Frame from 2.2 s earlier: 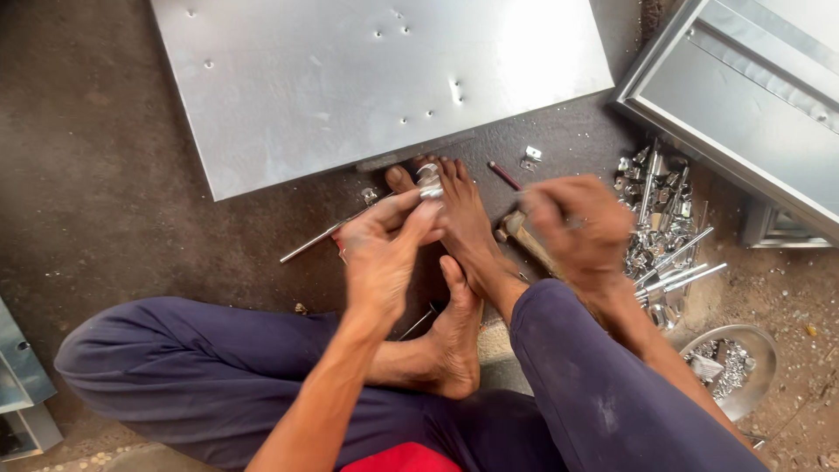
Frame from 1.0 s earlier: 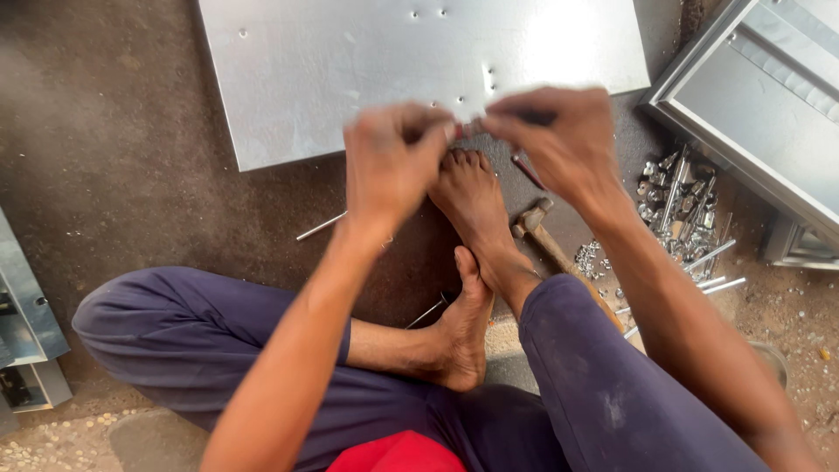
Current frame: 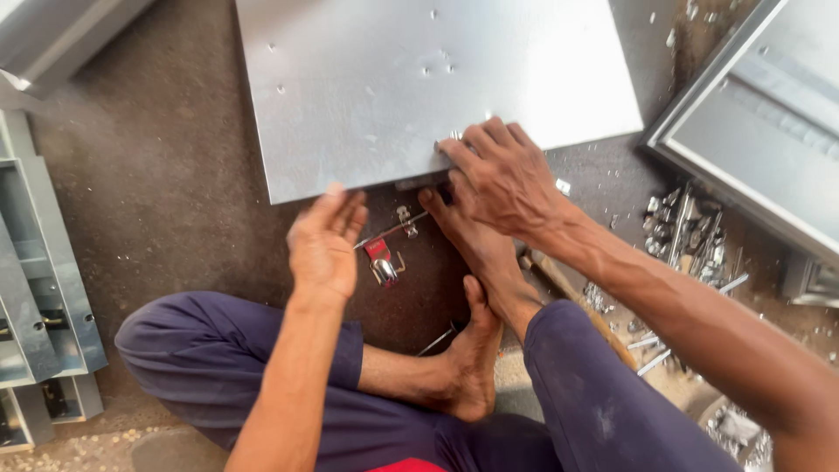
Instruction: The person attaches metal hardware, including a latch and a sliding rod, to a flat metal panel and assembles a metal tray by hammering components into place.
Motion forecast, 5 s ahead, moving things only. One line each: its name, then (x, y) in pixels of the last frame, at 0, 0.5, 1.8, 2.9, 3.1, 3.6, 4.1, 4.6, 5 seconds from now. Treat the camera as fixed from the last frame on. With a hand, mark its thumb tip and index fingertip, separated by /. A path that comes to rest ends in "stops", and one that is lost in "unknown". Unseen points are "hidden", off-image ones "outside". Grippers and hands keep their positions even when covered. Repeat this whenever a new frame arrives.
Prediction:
sheet metal tray panel: (439, 72) (539, 9) (358, 51) (358, 91) (362, 89) (351, 101) (368, 97) (372, 105) (376, 92)
wooden-handled hammer: (577, 299) (577, 299) (577, 299) (577, 299) (577, 299) (518, 233) (506, 188) (560, 255) (549, 132)
left hand: (344, 194)/(349, 193) (517, 219)/(538, 198) (393, 86)/(407, 86) (405, 196)/(409, 188) (409, 198)/(413, 188) (407, 197)/(404, 182) (407, 193)/(403, 178) (409, 193)/(397, 180) (369, 186)/(384, 176)
right hand: (456, 178)/(453, 145) (567, 15)/(599, 17) (439, 142)/(454, 104) (520, 149)/(520, 159) (436, 214)/(425, 192) (483, 253)/(483, 240) (531, 246)/(539, 251) (520, 258)/(529, 256) (531, 202)/(541, 186)

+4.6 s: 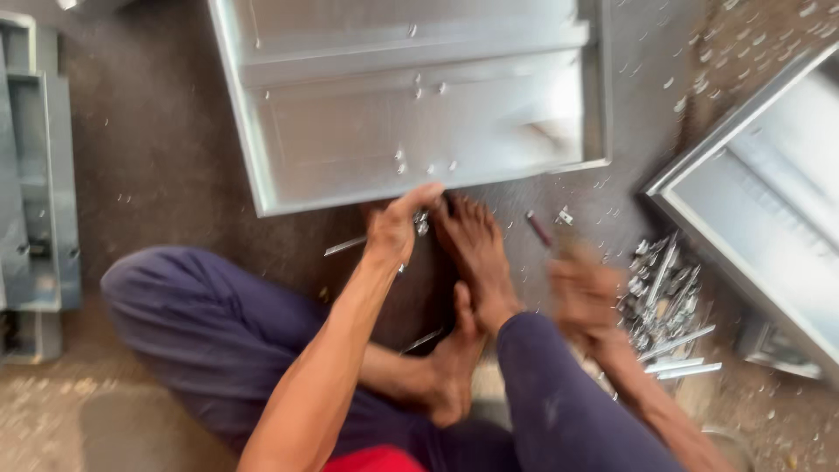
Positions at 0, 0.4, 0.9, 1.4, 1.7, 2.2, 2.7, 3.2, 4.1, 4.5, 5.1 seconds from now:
sheet metal tray panel: (417, 85) (429, 68) (445, 55) (487, 59) (496, 76) (529, 47) (525, 40) stops
wooden-handled hammer: (572, 252) (576, 135) (565, 91) (516, 165) (542, 220) (558, 241) (534, 262) stops
left hand: (429, 179)/(419, 166) (394, 166)/(408, 160) (455, 162)/(451, 159) (450, 157)/(432, 136) (453, 166)/(432, 141) (463, 171)/(439, 154) (599, 208)/(607, 212) (559, 231)/(560, 205) (541, 226)/(541, 218) (546, 225)/(550, 214) (531, 171)/(534, 146)
right hand: (527, 255)/(534, 255) (548, 201)/(557, 189) (545, 155)/(565, 160) (548, 226)/(547, 230) (551, 260)/(555, 264) (571, 291)/(572, 285) (627, 289)/(630, 284) (643, 263)/(645, 256) (577, 230)/(578, 219) (561, 228)/(565, 217) (578, 212)/(569, 196)

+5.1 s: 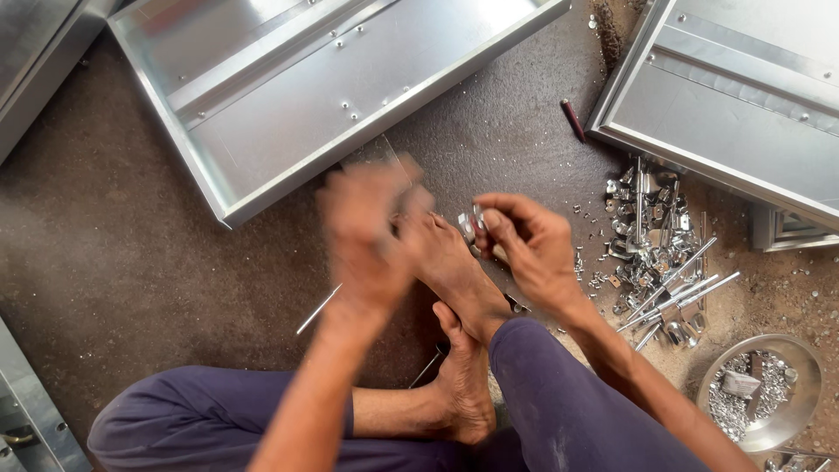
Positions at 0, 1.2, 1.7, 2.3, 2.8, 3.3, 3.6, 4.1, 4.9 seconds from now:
sheet metal tray panel: (315, 72) (248, 40) (354, 104) (325, 112) (317, 130) (349, 136) (361, 147) (353, 148) (382, 109)
wooden-handled hammer: (501, 254) (501, 254) (501, 254) (501, 254) (501, 254) (466, 217) (433, 204) (623, 266) (465, 202)
small metal catch bracket: (472, 222) (217, 16) hidden hidden hidden hidden hidden hidden hidden
left hand: (419, 198)/(411, 174) (232, 30)/outside (358, 220)/(356, 205) (330, 209)/(332, 200) (362, 244)/(358, 229) (355, 242)/(356, 227) (361, 243)/(357, 228) (356, 246)/(349, 231) (328, 160)/(345, 153)
right hand: (488, 218)/(477, 202) (251, 22)/outside (387, 158)/(388, 155) (418, 172)/(437, 145) (405, 242)/(408, 211) (438, 271)/(435, 264) (465, 263)/(475, 275) (384, 271)/(386, 252) (388, 190)/(384, 175)

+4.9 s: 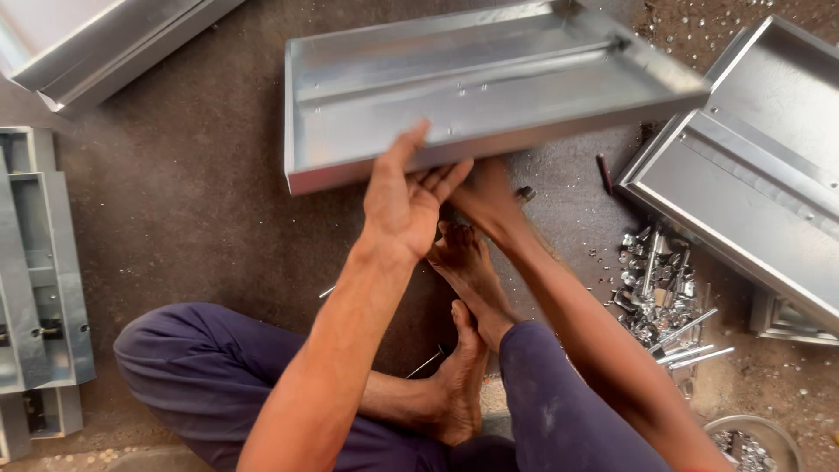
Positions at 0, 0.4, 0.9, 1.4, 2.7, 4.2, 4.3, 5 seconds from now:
sheet metal tray panel: (478, 94) (446, 60) (453, 87) (446, 84) (458, 98) (478, 138) (460, 140) (437, 141)
wooden-handled hammer: (527, 199) (527, 199) (541, 224) (552, 243) (500, 221) hidden hidden (590, 265)
small metal guide bracket: hidden hidden hidden hidden hidden (381, 109) (368, 111) (351, 122)
small metal catch bracket: hidden hidden hidden hidden hidden (398, 144) (386, 142) (366, 162)
sliding rod with latch: (328, 292) (328, 292) (328, 292) (328, 292) (328, 292) (340, 293) (348, 271) (338, 299)
left hand: (419, 127)/(428, 129) (394, 108)/(405, 110) (340, 167)/(345, 170) (350, 160)/(325, 152) (359, 166)/(328, 153) (392, 267)/(378, 240) (361, 254)/(357, 239) (356, 276)/(357, 267)
right hand: (445, 179)/(443, 166) (414, 212)/(405, 181) (455, 187)/(447, 166) (579, 289)/(595, 280) (434, 233)/(428, 217) (529, 238)/(515, 239) (551, 261)/(542, 267) (622, 250)/(625, 246)

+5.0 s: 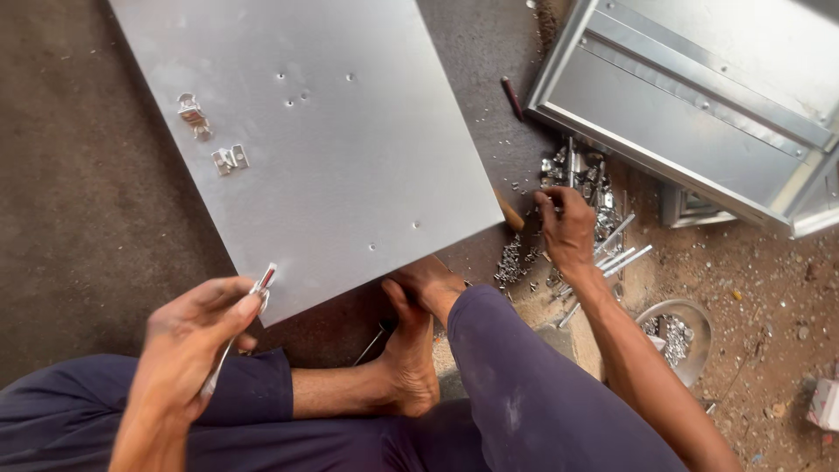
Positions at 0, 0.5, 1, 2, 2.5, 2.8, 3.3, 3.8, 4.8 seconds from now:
sheet metal tray panel: (315, 131) (315, 131) (315, 131) (315, 131) (315, 131) (315, 131) (315, 131) (315, 131) outside
sliding rod with latch: (239, 325) (333, 116) (280, 90) (268, 83) (254, 88) (252, 86) (254, 85) (250, 83) hidden
left hand: (253, 294)/(253, 281) (397, 125)/(394, 123) (300, 67)/(304, 60) (286, 78)/(276, 62) (276, 77)/(275, 67) (280, 78)/(280, 72) (276, 74)/(281, 69) (274, 79)/(279, 68) (386, 186)/(471, 56)
right hand: (536, 192)/(538, 187) (527, 204)/(532, 202) (509, 127)/(515, 125) (289, 41)/(293, 38) (289, 81)/(285, 76) (288, 81)/(294, 60) (291, 75)/(315, 33) (285, 78)/(289, 55) (453, 79)/(417, 67)

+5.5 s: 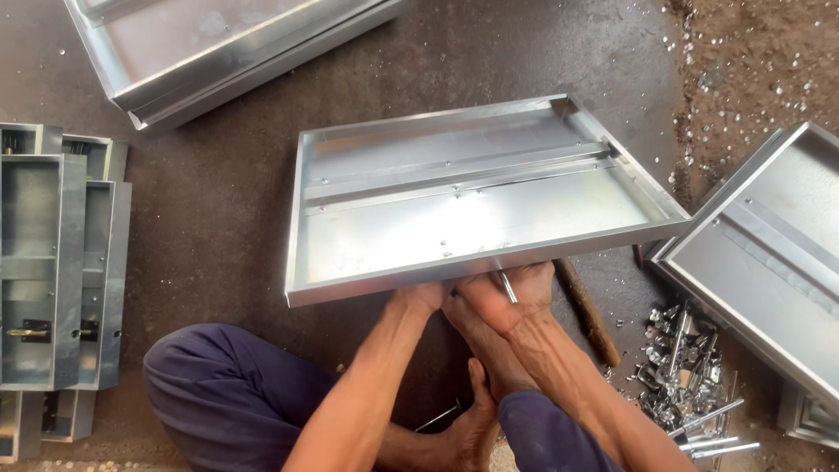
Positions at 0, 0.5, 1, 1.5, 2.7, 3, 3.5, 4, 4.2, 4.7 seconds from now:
sheet metal tray panel: (472, 197) (429, 141) hidden hidden hidden hidden (470, 186) (478, 185) (486, 181) (504, 165)
wooden-handled hammer: (583, 308) (583, 308) (583, 308) (563, 263) (613, 250) (656, 265) (603, 174) (582, 190) (578, 189) (539, 203)
sliding rod with latch: (505, 283) (452, 218) hidden hidden hidden hidden hidden hidden (500, 296) (508, 280)
left hand: (415, 223)/(437, 213) (392, 177)/(417, 160) unknown
right hand: (527, 228)/(492, 223) (444, 259)/(485, 196) (536, 262)/(557, 249) (580, 296)/(598, 283) (564, 295)/(564, 300) (563, 294)/(564, 304) (577, 281)/(612, 263) (571, 281)/(597, 275) (565, 276)/(589, 270) (560, 288)/(557, 307)

